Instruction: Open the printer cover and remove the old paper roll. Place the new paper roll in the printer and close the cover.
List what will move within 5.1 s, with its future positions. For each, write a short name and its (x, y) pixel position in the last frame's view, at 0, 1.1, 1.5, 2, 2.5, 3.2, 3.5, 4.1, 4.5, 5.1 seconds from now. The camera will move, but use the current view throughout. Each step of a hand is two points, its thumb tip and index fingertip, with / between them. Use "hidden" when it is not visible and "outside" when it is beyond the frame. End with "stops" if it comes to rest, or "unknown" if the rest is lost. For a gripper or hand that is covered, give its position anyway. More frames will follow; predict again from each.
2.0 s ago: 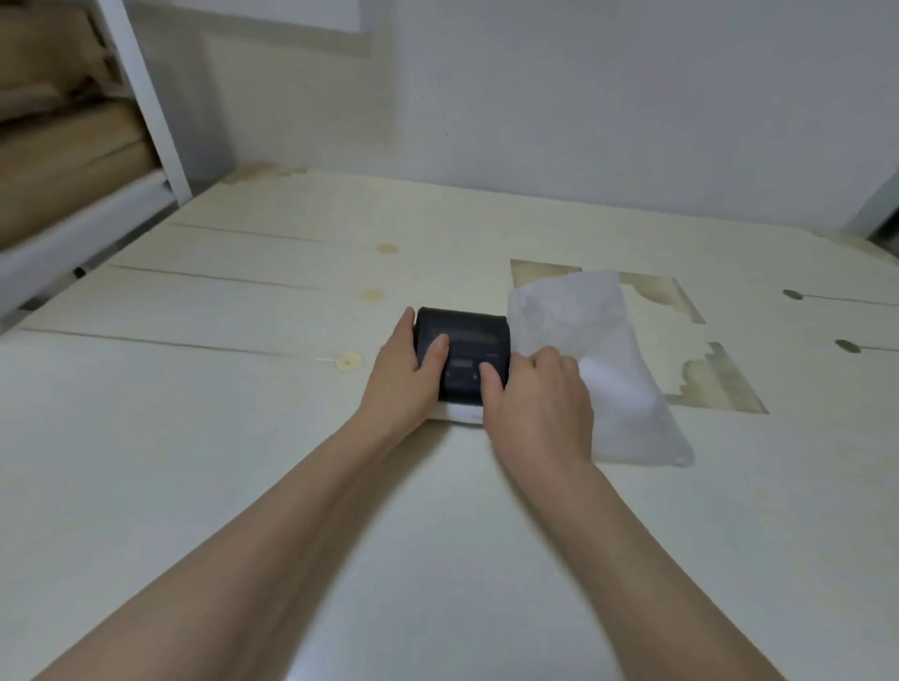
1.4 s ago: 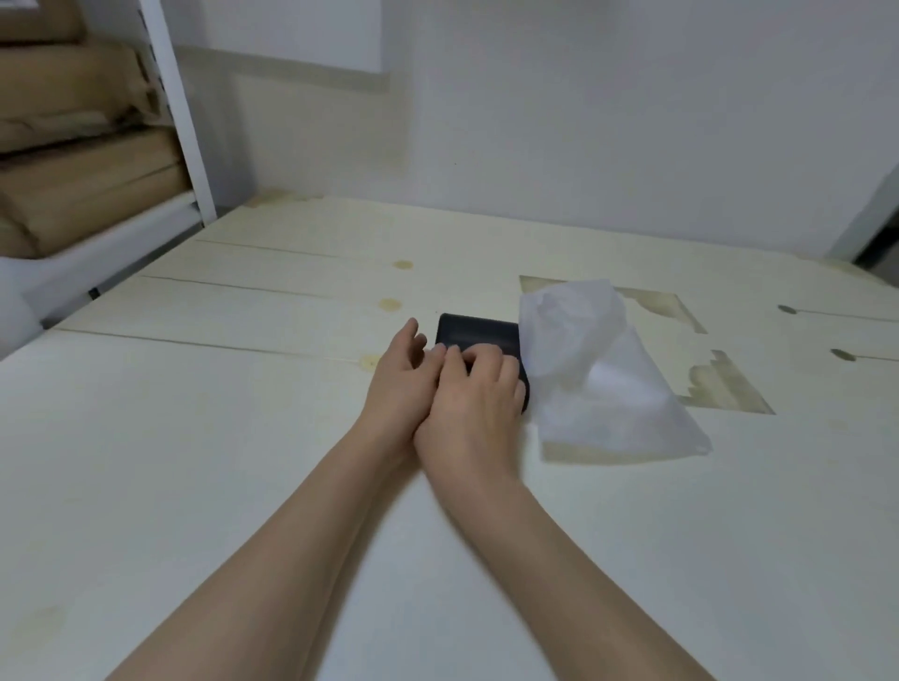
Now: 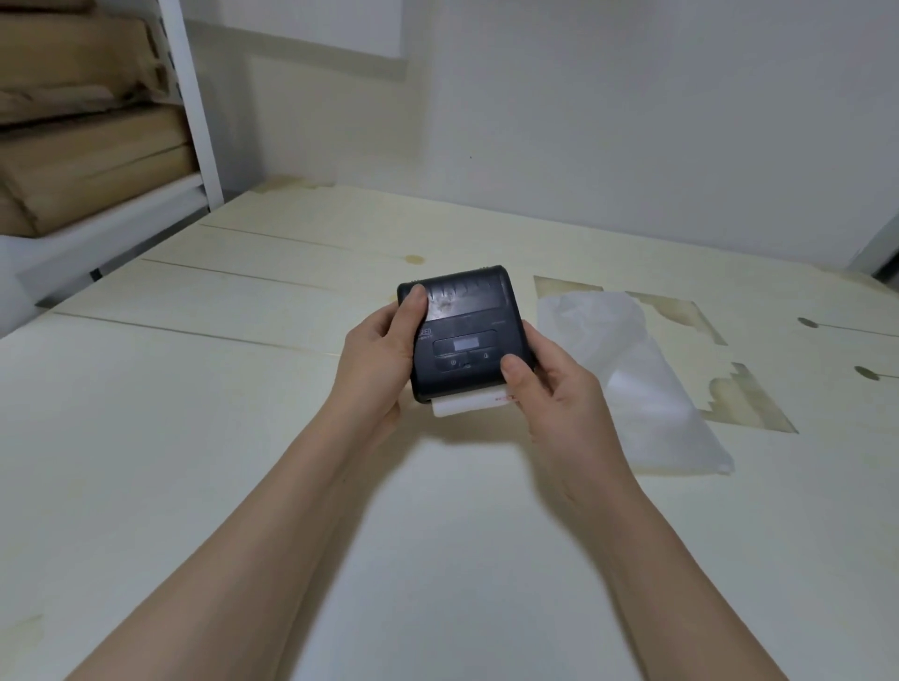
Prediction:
black portable printer: (464, 334) (442, 370) (443, 348) (450, 346) (450, 351) (454, 346) (442, 344) stops
old folded white paper remnant: (471, 402) (440, 422) (440, 394) (444, 394) (459, 398) (474, 392) (674, 367) (750, 452) (752, 454) (754, 458)
translucent white wrapping bag: (629, 379) (629, 379) (629, 379) (629, 379) (629, 379) (629, 379) (629, 379) (618, 363) (630, 363) (646, 384)
left hand: (423, 286)/(443, 311) (376, 322)/(398, 320) (394, 314)/(405, 279) (397, 328)/(381, 274) (414, 279)/(401, 253) (417, 299)/(416, 254) (499, 306)/(458, 247) (659, 432)/(670, 430) (722, 442)/(712, 433) (571, 386)/(564, 384)
right hand: (509, 359)/(500, 316) (476, 394)/(488, 341) (496, 264)/(527, 270) (478, 338)/(495, 314) (506, 420)/(474, 412) (506, 404)/(494, 419) (693, 387)/(674, 339) (739, 484)/(730, 433) (719, 447)/(718, 450) (785, 470)/(776, 464)

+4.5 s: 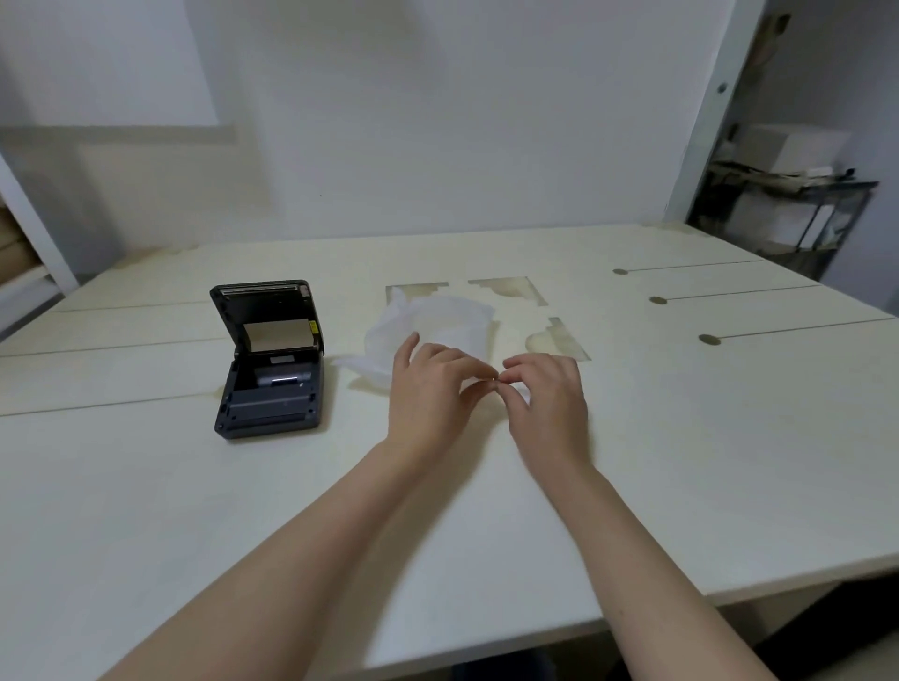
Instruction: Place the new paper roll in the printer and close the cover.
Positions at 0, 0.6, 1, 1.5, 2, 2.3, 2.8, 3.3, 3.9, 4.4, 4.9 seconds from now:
new white paper roll: hidden hidden hidden hidden hidden hidden (478, 358) (473, 354) (454, 348) (458, 313) (418, 327)
translucent white wrapping bag: (421, 337) (436, 351) (435, 350) (429, 352) (433, 353) (446, 339) (443, 347) (442, 344) (436, 344) (433, 351) (403, 353)
left hand: (491, 378)/(487, 374) (369, 367)/(366, 366) (411, 367)/(408, 369) (405, 374)/(405, 369) (411, 356)/(409, 362) (420, 332)/(417, 328) (428, 378)/(449, 313) (447, 384)/(446, 309) (452, 389)/(430, 311) (435, 354)/(445, 316) (419, 368)/(403, 310)
right hand: (497, 384)/(497, 386) (552, 387)/(547, 385) (504, 371)/(519, 355) (492, 375)/(488, 381) (497, 372)/(489, 387) (503, 335)/(497, 339) (470, 358)/(489, 330) (466, 354)/(479, 340) (459, 362)/(458, 338) (471, 300)/(446, 308) (428, 313)/(451, 287)

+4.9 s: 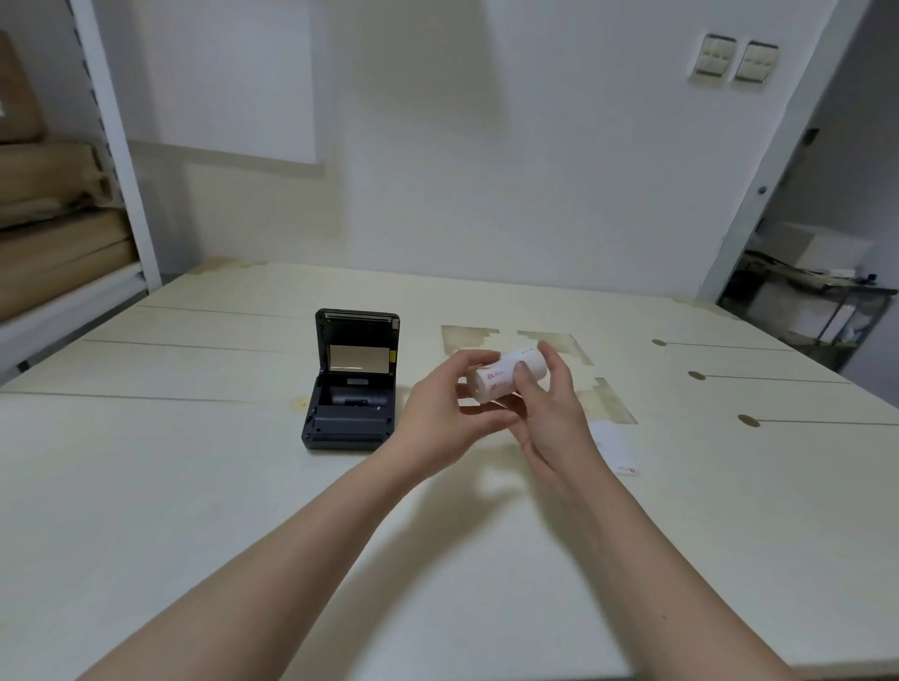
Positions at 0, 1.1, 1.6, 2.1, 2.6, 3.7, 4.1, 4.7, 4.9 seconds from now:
new white paper roll: (508, 374) (455, 405) (431, 399) (429, 396) (381, 388) (345, 369) (356, 365) (353, 375) (349, 379)
left hand: (511, 411)/(499, 357) (445, 396)/(454, 385) (417, 391)/(424, 374) (412, 391)/(420, 374) (362, 394)/(372, 345) (346, 380)/(332, 337) (359, 382)/(339, 331) (339, 384)/(349, 355) (332, 385)/(342, 361)
right hand: (519, 362)/(534, 341) (462, 388)/(459, 388) (522, 386)/(518, 397) (504, 399)/(510, 393) (402, 383)/(396, 368) (351, 371)/(363, 367) (382, 351)/(383, 339) (371, 379)/(357, 365) (374, 384)/(356, 372)

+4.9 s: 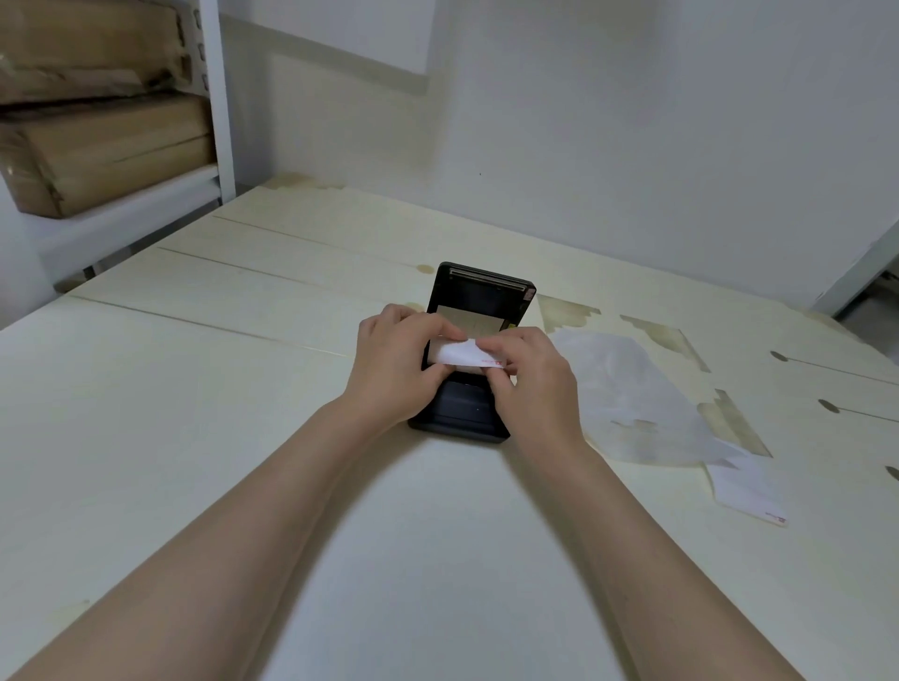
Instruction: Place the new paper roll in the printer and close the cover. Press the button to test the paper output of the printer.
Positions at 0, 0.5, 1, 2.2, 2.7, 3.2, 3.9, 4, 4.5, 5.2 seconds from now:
black portable printer: (472, 355) (472, 355) (472, 355) (467, 384) (464, 384) (467, 383) (508, 369) (502, 374) (494, 372) (486, 346)
new white paper roll: (468, 354) (464, 373) (469, 393) (466, 432) (471, 444) (465, 442) (464, 376) (464, 366) (463, 311) (447, 395)
left hand: (446, 356)/(460, 330) (469, 449)/(456, 340) (472, 429)/(460, 367) (458, 432)/(445, 301) (470, 429)/(457, 366) (448, 384)/(432, 373) (474, 369)/(479, 361) (462, 369)/(472, 352) (448, 336)/(453, 325) (459, 353)/(408, 316)
right hand: (495, 364)/(474, 345) (491, 383)/(479, 374) (498, 415)/(485, 403) (499, 373)/(489, 354) (497, 403)/(481, 379) (499, 344)/(511, 348) (551, 377)/(535, 364) (554, 375)/(534, 371) (547, 390)/(528, 359) (546, 335)/(517, 343)

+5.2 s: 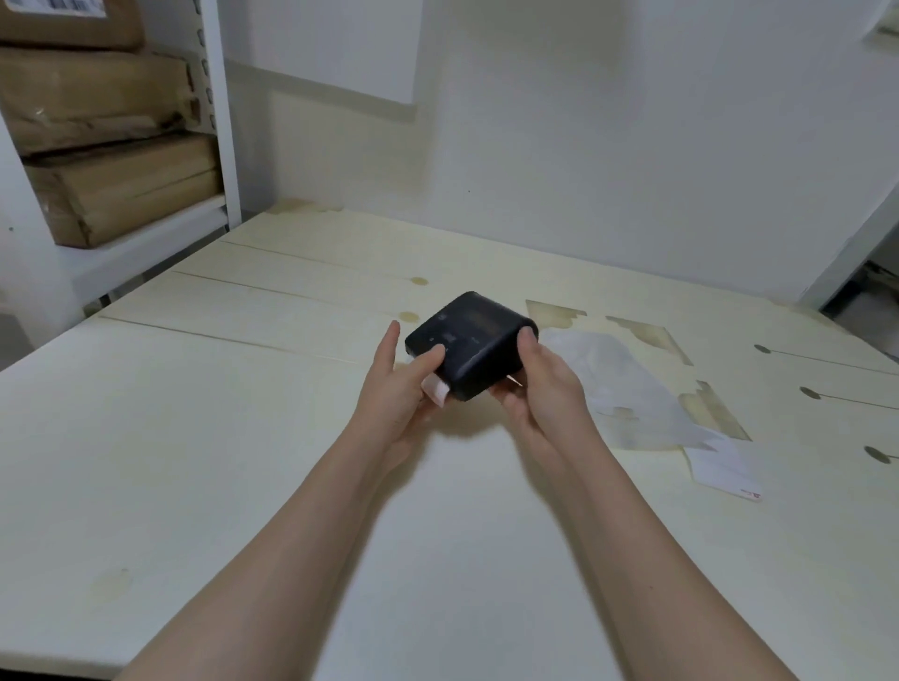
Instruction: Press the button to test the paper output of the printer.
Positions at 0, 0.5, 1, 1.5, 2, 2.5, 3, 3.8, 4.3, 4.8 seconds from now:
new white paper roll: (435, 389) (476, 401) (472, 399) (469, 396) stops
left hand: (445, 350)/(400, 320) (474, 359)/(441, 340) (468, 364)/(437, 327) (467, 360)/(430, 308) (466, 356)/(428, 306) (460, 356)/(424, 306) (463, 355)/(425, 305) (448, 339)/(441, 299) stops
right hand: (522, 331)/(498, 340) (526, 341)/(512, 332) (519, 344)/(512, 327) (507, 349)/(509, 323) (505, 352)/(508, 323) (504, 354)/(507, 322) (503, 356)/(506, 325) (495, 369)/(514, 318) stops

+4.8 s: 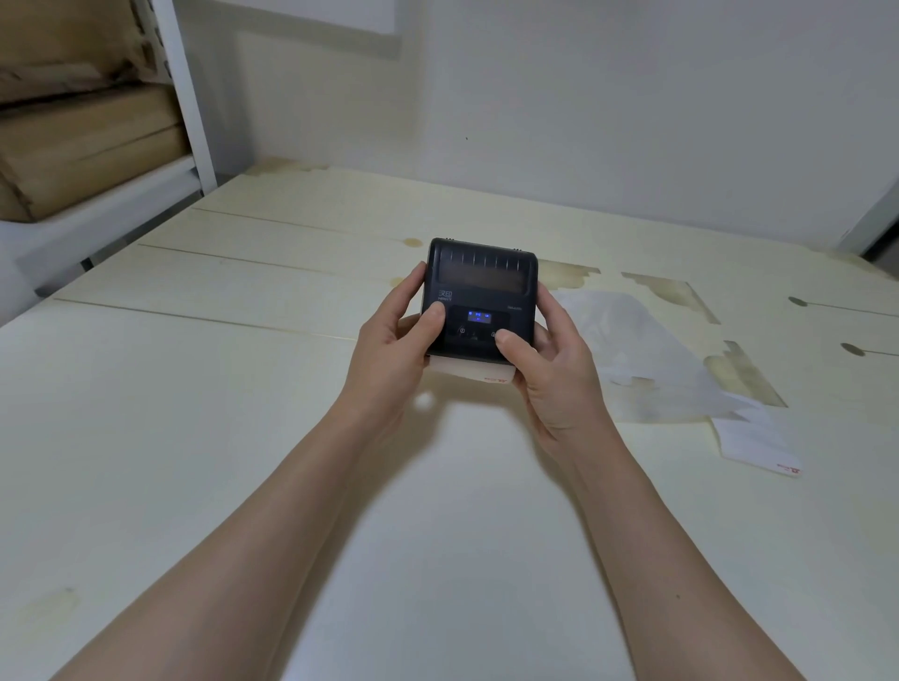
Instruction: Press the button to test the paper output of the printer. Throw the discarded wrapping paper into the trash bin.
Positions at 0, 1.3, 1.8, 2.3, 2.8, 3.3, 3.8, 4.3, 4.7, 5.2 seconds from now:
black portable printer: (480, 300) (432, 313) (427, 318) (425, 317) (425, 317) (425, 317) (425, 317) (425, 317) hidden hidden
old folded white paper remnant: (756, 438) (756, 438) (756, 438) (756, 438) (813, 421) (879, 402) (882, 514) outside outside outside
new white paper roll: (471, 369) (448, 389) (439, 397) (433, 399) (433, 399) (433, 399) (433, 399) (433, 399) hidden hidden
translucent white wrapping bag: (634, 358) (634, 358) (634, 358) (634, 358) (634, 358) (644, 348) (732, 429) outside outside outside
left hand: (443, 305)/(432, 259) (409, 308)/(394, 280) (384, 314)/(404, 301) (382, 320)/(355, 286) (481, 355)/(476, 302) (639, 423)/(638, 371) (880, 529)/(822, 464) outside outside outside
right hand: (496, 341)/(516, 281) (523, 318)/(524, 309) (515, 324)/(515, 312) (523, 336)/(521, 322) (737, 403)/(766, 384) (877, 410)/(877, 401) (838, 481)/(847, 466) outside outside outside

